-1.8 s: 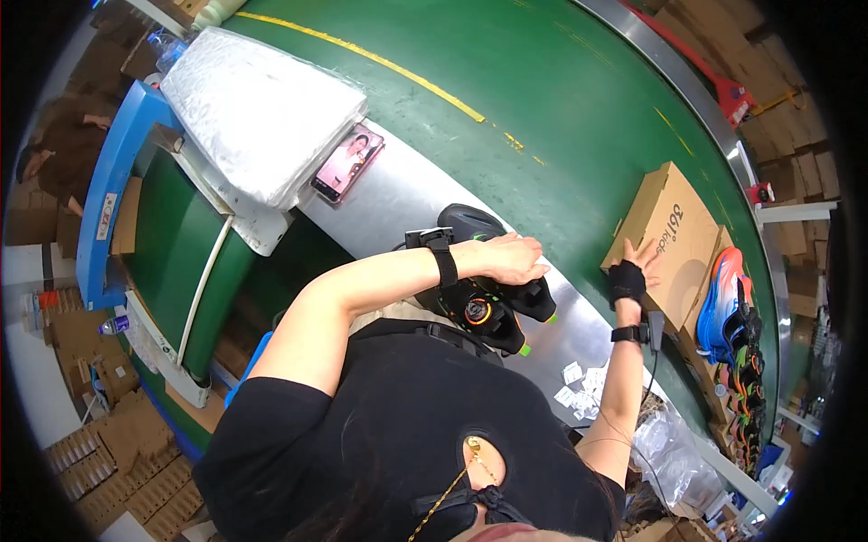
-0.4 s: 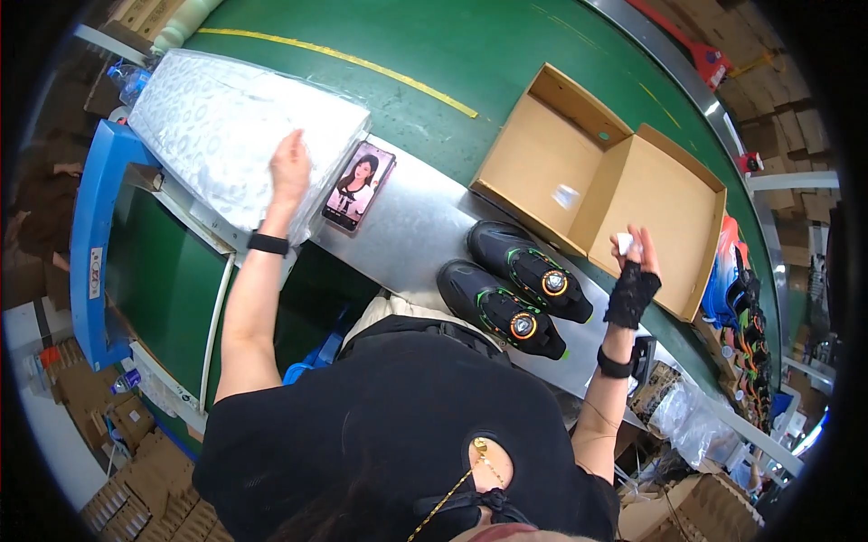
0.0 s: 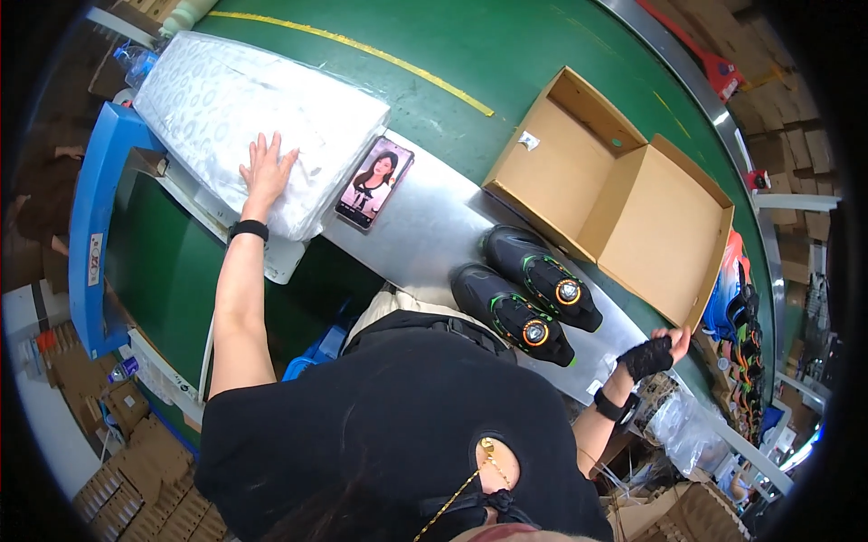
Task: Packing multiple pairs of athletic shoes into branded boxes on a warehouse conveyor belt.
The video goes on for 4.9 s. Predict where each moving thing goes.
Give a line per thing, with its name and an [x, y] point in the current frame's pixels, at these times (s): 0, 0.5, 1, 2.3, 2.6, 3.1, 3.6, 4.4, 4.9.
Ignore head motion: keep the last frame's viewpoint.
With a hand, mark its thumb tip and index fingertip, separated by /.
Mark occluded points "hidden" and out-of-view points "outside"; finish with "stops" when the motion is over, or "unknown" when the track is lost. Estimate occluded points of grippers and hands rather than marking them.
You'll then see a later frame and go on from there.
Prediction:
brown cardboard shoe box: [613, 201] [613, 201] [613, 201] [613, 201] [613, 201] [613, 201] [613, 201] [613, 201] [617, 165]
black and green sneaker: [511, 316] [511, 316] [511, 316] [502, 291] [627, 160] hidden hidden hidden hidden
black and green sneaker: [542, 278] [542, 278] [542, 278] [542, 278] [542, 278] [542, 278] [542, 278] [575, 139] [574, 154]
patterned white tissue sheet: [258, 129] [244, 94] [553, 121] [649, 207] [638, 191] [617, 172] [607, 171] [626, 167] [626, 167]
small white desiccant packet: [615, 296] [590, 332] stops
left hand: [292, 154]/[274, 137] [190, 82]/[206, 82] [691, 222]/[678, 187] [518, 136]/[510, 137] [485, 105]/[477, 109] [588, 162]/[578, 155] [565, 214]/[574, 186] [583, 131]/[582, 138] [572, 131]/[562, 148]
right hand: [674, 328]/[684, 324] [642, 331]/[658, 327] [648, 236]/[660, 224] [548, 339]/[558, 334] [646, 218]/[631, 228] [547, 194]/[551, 182] [636, 308]/[638, 305] [592, 285]/[590, 269] [597, 239]/[602, 236]

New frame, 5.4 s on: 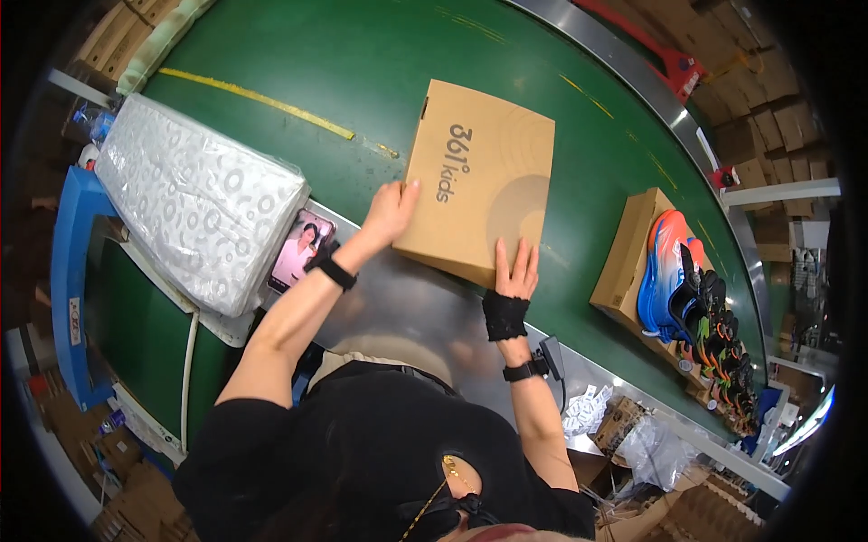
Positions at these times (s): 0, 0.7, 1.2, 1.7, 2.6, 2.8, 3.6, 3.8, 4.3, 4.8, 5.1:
brown cardboard shoe box: [477, 180] [481, 207] [163, 327] [165, 445] hidden hidden hidden hidden hidden hidden hidden
brown cardboard shoe box: [632, 264] [632, 264] [632, 264] [632, 264] [632, 264] [632, 264] [604, 263] [586, 267] [557, 251] stops
orange and blue sneaker: [665, 275] [665, 275] [663, 270] [649, 322] [432, 359] stops
orange and blue sneaker: [697, 271] [697, 271] [694, 283] [686, 304] [487, 326] [458, 307] [469, 315] stops
patterned white tissue sheet: hidden hidden hidden hidden hidden hidden hidden hidden [187, 207] [184, 208] [166, 229]
left hand: [417, 184]/[409, 194] [316, 194]/[348, 190] [152, 322]/[180, 306] [360, 251]/[372, 239] [490, 296]/[483, 265] [493, 335]/[485, 308] [490, 272]/[463, 257] [473, 264]/[451, 252] [273, 214]/[268, 199] [221, 224]/[211, 211] [119, 200]/[116, 186]
right hand: [508, 280]/[499, 244] [565, 309]/[578, 288] [654, 300]/[670, 290] [677, 349]/[681, 327] [480, 394]/[498, 373] [500, 369]/[504, 357] [692, 349]/[700, 332] [644, 368]/[629, 357] [557, 356]/[561, 357] [492, 297]/[503, 270] [478, 312]/[492, 280]

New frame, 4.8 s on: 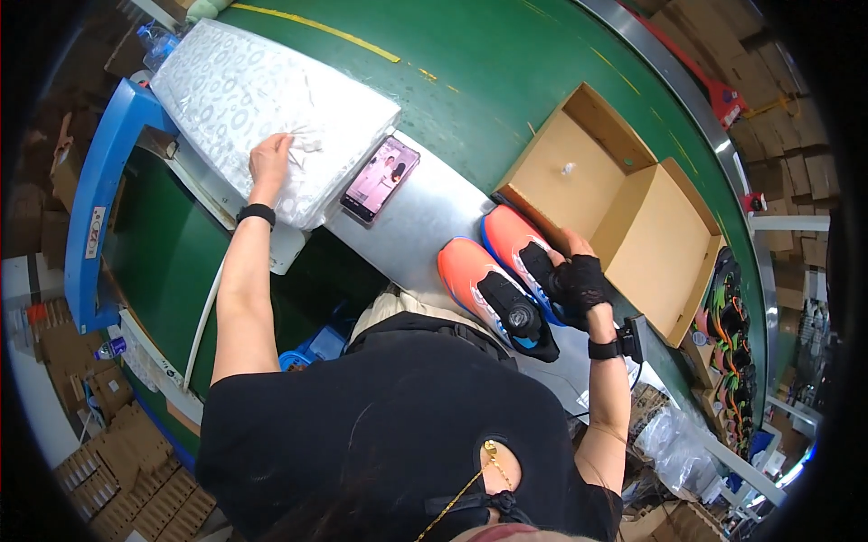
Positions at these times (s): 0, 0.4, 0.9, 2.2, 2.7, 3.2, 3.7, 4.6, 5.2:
brown cardboard shoe box: [617, 210] [617, 210] [617, 210] [617, 210] [617, 210] [617, 210] [617, 210] [617, 210] [587, 149]
orange and blue sneaker: [495, 298] [495, 298] [495, 298] [488, 296] [569, 143] [502, 164] stops
orange and blue sneaker: [526, 260] [526, 260] [526, 260] [526, 260] [526, 260] [526, 260] [538, 263] [565, 142] [576, 139]
patterned white tissue sheet: [264, 115] [274, 101] [508, 130] [600, 198] [602, 186] [587, 177] stops
left hand: [296, 142]/[285, 129] [227, 62]/[222, 52] [680, 203]/[679, 142] [482, 69]/[474, 66] [482, 31]/[471, 31] [506, 179]/[522, 172] [527, 213]/[540, 192] [561, 129]/[553, 147] [495, 148]/[483, 168]
right hand: [561, 249]/[573, 228] [551, 259]/[564, 233] [662, 210]/[655, 206] [512, 345]/[510, 327] [564, 158]/[574, 157] [623, 228]/[639, 236] [541, 292]/[584, 272] [541, 278]/[548, 270] [582, 231]/[608, 222]

